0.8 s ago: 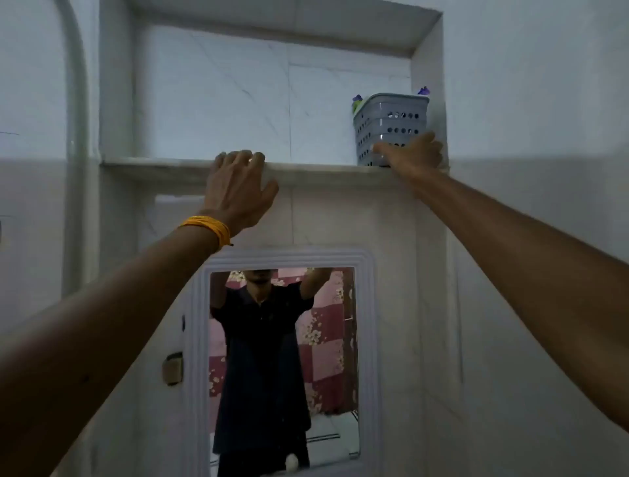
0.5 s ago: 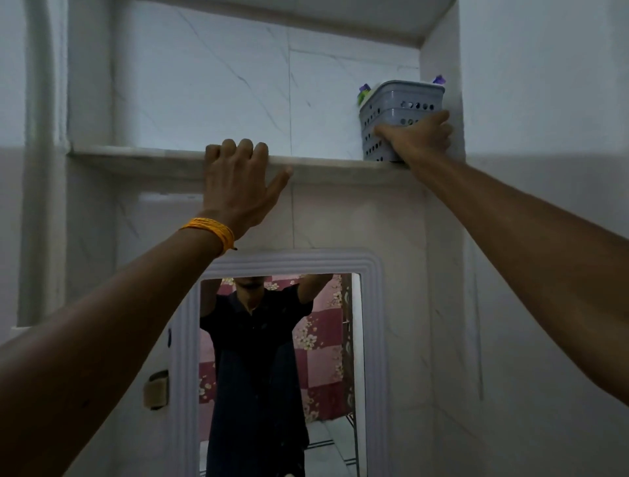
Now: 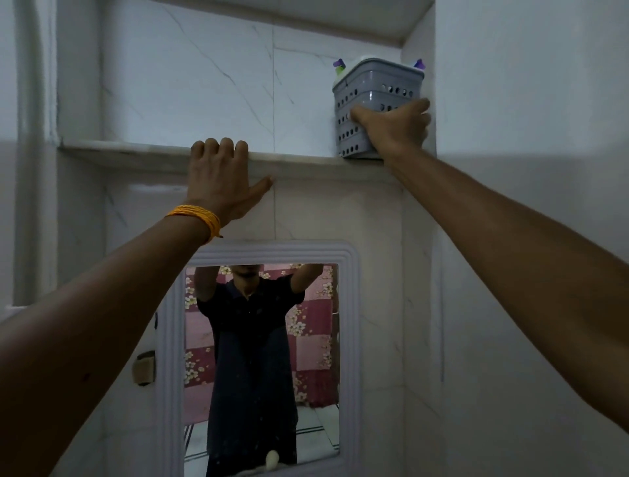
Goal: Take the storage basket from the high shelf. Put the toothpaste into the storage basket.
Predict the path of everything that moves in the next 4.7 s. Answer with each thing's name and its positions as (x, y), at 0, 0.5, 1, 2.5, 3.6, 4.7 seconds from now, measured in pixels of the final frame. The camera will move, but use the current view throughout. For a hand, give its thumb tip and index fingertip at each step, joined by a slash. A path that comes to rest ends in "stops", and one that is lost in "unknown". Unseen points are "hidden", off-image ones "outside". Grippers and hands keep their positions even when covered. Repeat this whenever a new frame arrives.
gray perforated storage basket: (377, 108) (389, 193) outside outside outside outside
left hand: (272, 177)/(236, 162) (282, 237)/(262, 208) outside/(216, 464) outside outside outside
right hand: (350, 111)/(405, 107) (362, 203)/(418, 179) outside/(414, 454) outside outside outside

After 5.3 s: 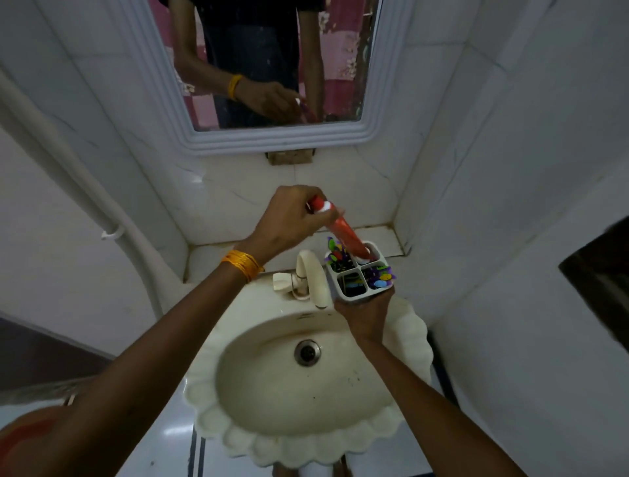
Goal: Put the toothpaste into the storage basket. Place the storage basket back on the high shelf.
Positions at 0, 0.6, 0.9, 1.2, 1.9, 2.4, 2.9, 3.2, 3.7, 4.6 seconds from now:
gray perforated storage basket: (360, 274) (361, 273) (364, 272) (365, 273) (369, 271) (393, 186) outside hidden hidden hidden
blue and red toothpaste tube with white cap: (363, 256) (361, 255) (362, 255) (361, 256) (363, 254) (403, 144) outside hidden hidden hidden
red toothpaste tube with red cap: (343, 230) (360, 273) (367, 285) (367, 290) (390, 231) (412, 178) hidden hidden hidden hidden
left hand: (340, 208)/(323, 214) (351, 240)/(324, 251) (370, 255)/(345, 259) (348, 267)/(350, 267) (369, 275)/(359, 275) (302, 126)/(292, 133) outside unknown
right hand: (333, 302)/(373, 275) (332, 291)/(369, 270) (331, 297)/(375, 271) (332, 301)/(378, 275) (333, 303)/(373, 274) (365, 209)/(416, 180) outside unknown

